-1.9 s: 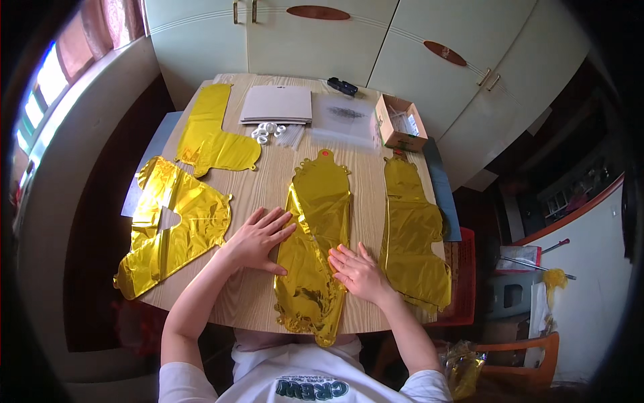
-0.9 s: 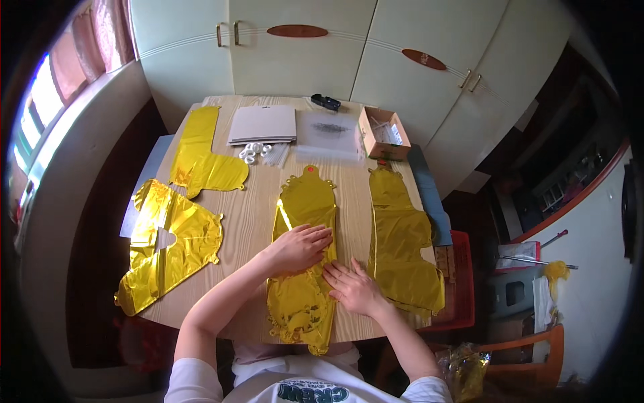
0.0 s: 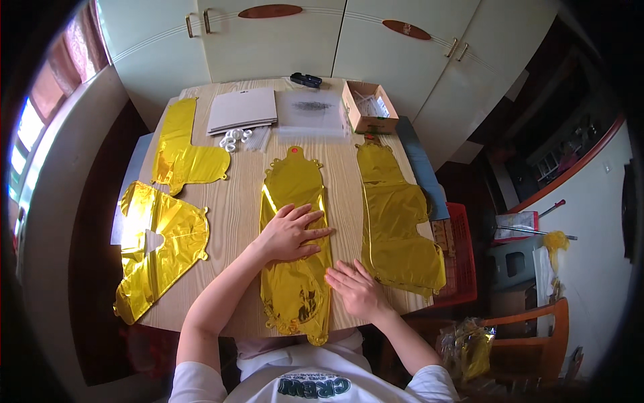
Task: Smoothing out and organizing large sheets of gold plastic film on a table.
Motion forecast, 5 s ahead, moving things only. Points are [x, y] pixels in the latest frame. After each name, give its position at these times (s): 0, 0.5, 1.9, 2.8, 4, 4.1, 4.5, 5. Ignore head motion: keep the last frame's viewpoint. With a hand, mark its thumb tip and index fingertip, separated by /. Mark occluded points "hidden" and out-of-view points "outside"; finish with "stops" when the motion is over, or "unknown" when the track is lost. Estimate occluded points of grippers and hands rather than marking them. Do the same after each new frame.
left hand: [319, 247]/[333, 229] [321, 253]/[334, 228] [326, 235]/[323, 188] [331, 218]/[325, 183] [287, 246]/[282, 216] [284, 247]/[281, 216] [294, 249]/[290, 215] [280, 284]/[279, 245]
right hand: [340, 289]/[329, 276] [340, 289]/[331, 278] [342, 274]/[331, 262] [343, 292]/[332, 285] [319, 238]/[320, 218] [319, 238]/[319, 218] [320, 236]/[320, 214] [325, 323]/[319, 310]

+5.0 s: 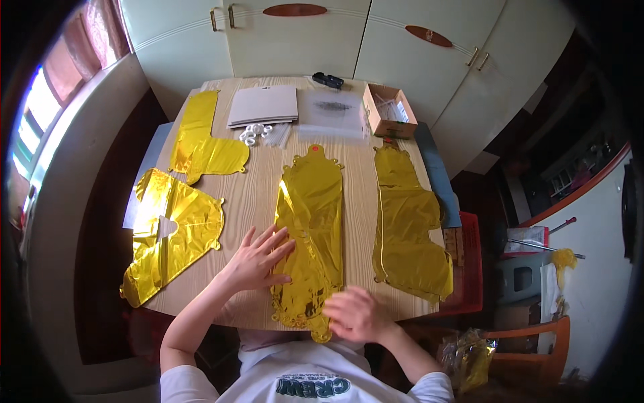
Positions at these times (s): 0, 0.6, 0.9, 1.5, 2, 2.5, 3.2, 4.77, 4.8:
left hand: [290, 278]/[292, 240] [282, 264]/[278, 229] [263, 281]/[268, 270] [263, 287]/[274, 273] [270, 287]/[274, 274] [270, 286]/[273, 273] [271, 286]/[273, 273] [293, 264]/[291, 227] [293, 264]/[291, 227]
right hand: [331, 320]/[326, 307] [334, 339]/[327, 318] [337, 338]/[330, 327] unknown

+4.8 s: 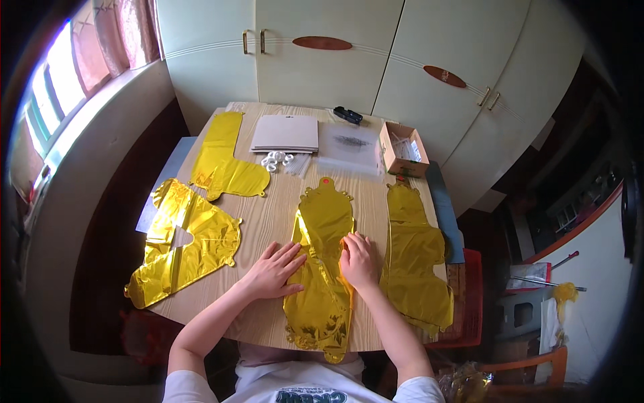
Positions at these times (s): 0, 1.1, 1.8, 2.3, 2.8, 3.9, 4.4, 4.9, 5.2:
gold foil balloon sheet: [323, 265] [322, 265] [323, 266] [323, 268] [324, 268] [322, 266] [321, 265] [310, 264] [308, 266]
left hand: [302, 288]/[303, 253] [304, 287]/[304, 252] [311, 274]/[307, 236] [304, 273]/[301, 233] [300, 264]/[294, 228] [283, 306]/[279, 295] [282, 335]/[279, 332] [288, 326]/[289, 308] [272, 325]/[280, 312]
right hand: [344, 250]/[346, 237] [329, 239]/[326, 228] [321, 248]/[316, 235] [321, 270]/[328, 253] [328, 273]/[322, 263] [327, 272]/[324, 271] [282, 268]/[269, 254] [306, 262]/[295, 255] [345, 299]/[340, 285]

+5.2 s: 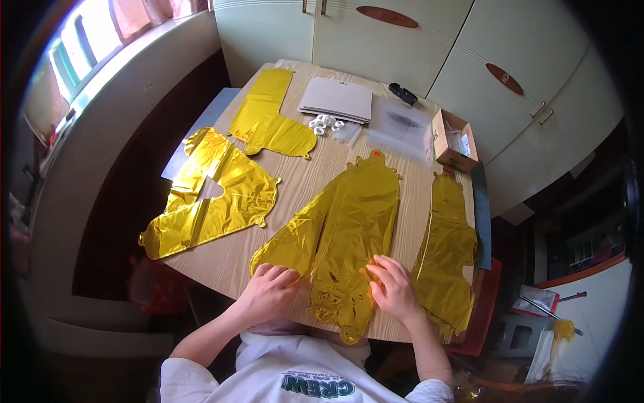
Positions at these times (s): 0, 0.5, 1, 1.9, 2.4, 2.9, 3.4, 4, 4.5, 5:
left hand: [292, 295]/[303, 283] [296, 292]/[314, 278] [299, 293]/[317, 280] [351, 230]/[353, 201] unknown
right hand: [373, 282]/[371, 266] [364, 300]/[376, 268] [363, 300]/[376, 267] [363, 339]/[359, 330] [364, 339]/[359, 332] [362, 340]/[360, 333] [386, 271]/[391, 250] [368, 273]/[378, 244] [371, 267]/[379, 240] [373, 178]/[378, 163]

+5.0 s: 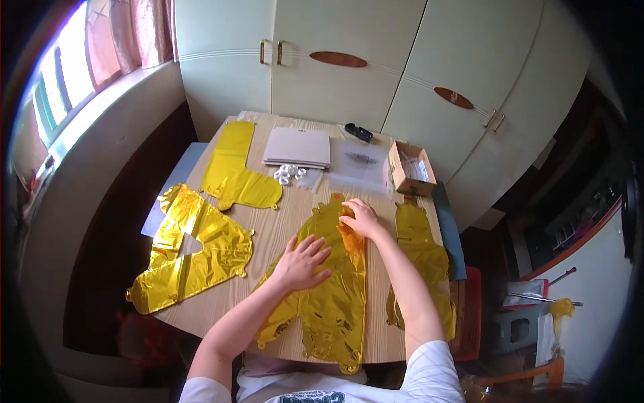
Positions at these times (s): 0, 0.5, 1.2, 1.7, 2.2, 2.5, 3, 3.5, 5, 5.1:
right hand: [340, 219]/[343, 204] [342, 218]/[349, 205] [352, 219]/[353, 213] [353, 221]/[354, 210] [354, 279]/[367, 254] [346, 271]/[359, 246] [357, 309]/[367, 283] [348, 367]/[347, 353] [349, 292]/[357, 267] [349, 292]/[357, 267]

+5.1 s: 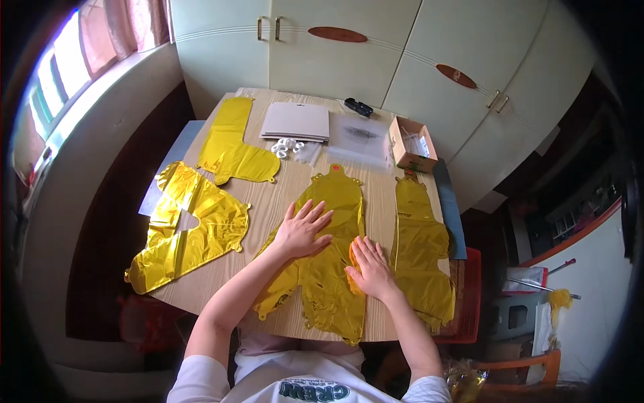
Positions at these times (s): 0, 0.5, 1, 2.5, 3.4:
gold foil balloon sheet: [325, 253] [324, 252] [326, 253] [327, 252] [339, 250]
left hand: [328, 238]/[326, 210] [267, 280]/[246, 263] [274, 279]/[264, 267] [271, 257]/[265, 258] [331, 274]/[320, 269]
right hand: [347, 268]/[356, 242] [345, 272]/[355, 243] [319, 272]/[320, 245] [314, 267]/[308, 265] [331, 239]/[325, 235]

